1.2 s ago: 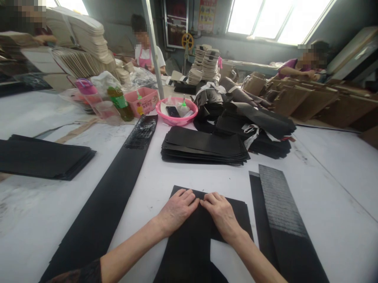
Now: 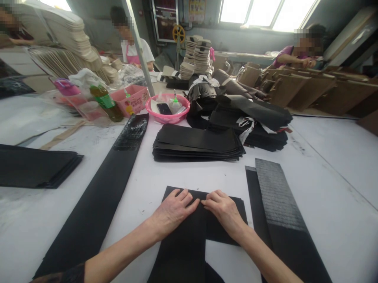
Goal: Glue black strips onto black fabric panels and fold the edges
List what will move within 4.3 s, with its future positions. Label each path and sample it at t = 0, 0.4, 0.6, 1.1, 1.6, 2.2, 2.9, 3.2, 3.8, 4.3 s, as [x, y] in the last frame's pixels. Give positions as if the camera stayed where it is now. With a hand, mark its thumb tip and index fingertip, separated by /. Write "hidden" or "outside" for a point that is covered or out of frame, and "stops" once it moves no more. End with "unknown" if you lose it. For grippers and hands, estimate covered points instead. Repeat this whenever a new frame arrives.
black fabric panel with folded edge: [182, 245] [181, 245] [181, 246] [182, 247] [182, 244] [182, 241] [184, 240] [183, 243] [178, 257] [177, 281]
left hand: [188, 207]/[198, 200] [188, 206]/[199, 200] [188, 207]/[200, 200] [188, 205]/[196, 200] [182, 203]/[187, 199] [176, 202]/[183, 197] [173, 203]/[180, 197] [174, 203]/[176, 198] [179, 209]/[181, 212] [174, 225]/[168, 230]
right hand: [206, 205]/[204, 205] [208, 206]/[204, 204] [209, 206]/[205, 206] [202, 203]/[198, 200] [197, 205]/[189, 200] [197, 206]/[187, 199] [197, 207]/[187, 198] [198, 204]/[192, 198] [192, 208]/[192, 209] [197, 228]/[203, 235]

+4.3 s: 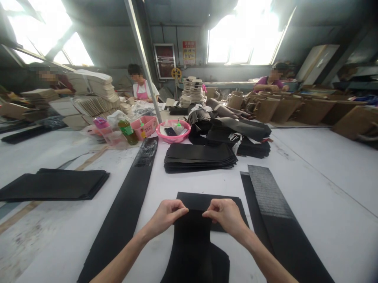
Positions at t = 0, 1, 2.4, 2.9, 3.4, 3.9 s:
black fabric panel with folded edge: [194, 253] [187, 261] [203, 136] [196, 146] [203, 155] [203, 155]
left hand: [188, 209]/[184, 216] [187, 212]/[185, 220] [179, 181]/[177, 156] [166, 148]/[164, 146] [129, 203]/[128, 192] [90, 247]/[96, 253]
right hand: [204, 212]/[209, 218] [206, 213]/[203, 220] [197, 105]/[197, 109] [230, 129]/[230, 132] [215, 168]/[216, 163] [106, 278]/[108, 269]

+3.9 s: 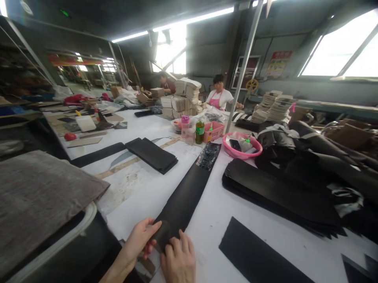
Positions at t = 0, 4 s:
long black strip with glued tip: [186, 197] outside
left hand: [163, 218]/[160, 224] outside/[232, 275]
right hand: [160, 250]/[164, 245] outside

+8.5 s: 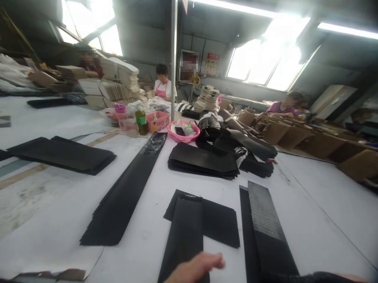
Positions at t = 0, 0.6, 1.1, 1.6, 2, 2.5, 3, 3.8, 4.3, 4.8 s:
black strip with grey adhesive end: hidden [205, 225] [190, 223] [189, 220] [187, 218] [188, 217] [188, 217] stops

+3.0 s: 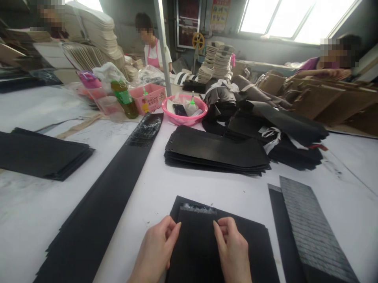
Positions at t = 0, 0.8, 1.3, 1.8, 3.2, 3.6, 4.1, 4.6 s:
black strip with grey adhesive end: [196, 248] [195, 249] [195, 251] [196, 251] [195, 267] [195, 266] [193, 270] [194, 264]
left hand: [182, 223]/[176, 239] [181, 220]/[176, 236] [182, 221]/[176, 236] [182, 222]/[176, 237] [191, 226]/[196, 224] [187, 216]/[195, 203] [185, 221]/[194, 210] [189, 216]/[196, 211]
right hand: [217, 223]/[218, 228] [215, 222]/[218, 226] [215, 222]/[217, 226] [216, 222]/[218, 224] [203, 215]/[201, 209] [205, 214]/[200, 208] [203, 215]/[198, 212] [202, 215]/[199, 215]

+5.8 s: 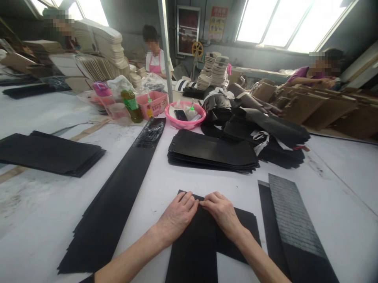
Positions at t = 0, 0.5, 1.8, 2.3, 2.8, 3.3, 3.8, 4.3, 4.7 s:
long black strip with glued tip: [199, 200] [202, 200] [207, 202] [204, 201] [193, 199] [191, 198] [188, 198] [194, 200] [195, 208]
black strip with grey adhesive end: [194, 245] [193, 247] [194, 247] [194, 248] [192, 246] [192, 245] [192, 243] [193, 252] [190, 270]
left hand: [192, 208]/[199, 200] [193, 209]/[202, 201] [196, 211]/[207, 203] [189, 208]/[199, 201] [185, 205]/[190, 202] [182, 205]/[188, 199] [178, 204]/[184, 199] [187, 205]/[188, 201] [192, 213]/[187, 216]
right hand: [204, 206]/[202, 206] [207, 207]/[204, 207] [215, 209]/[209, 207] [222, 207]/[212, 202] [200, 208]/[192, 201] [200, 209]/[192, 200] [199, 209]/[190, 200] [200, 204]/[199, 202] [201, 212]/[202, 212]

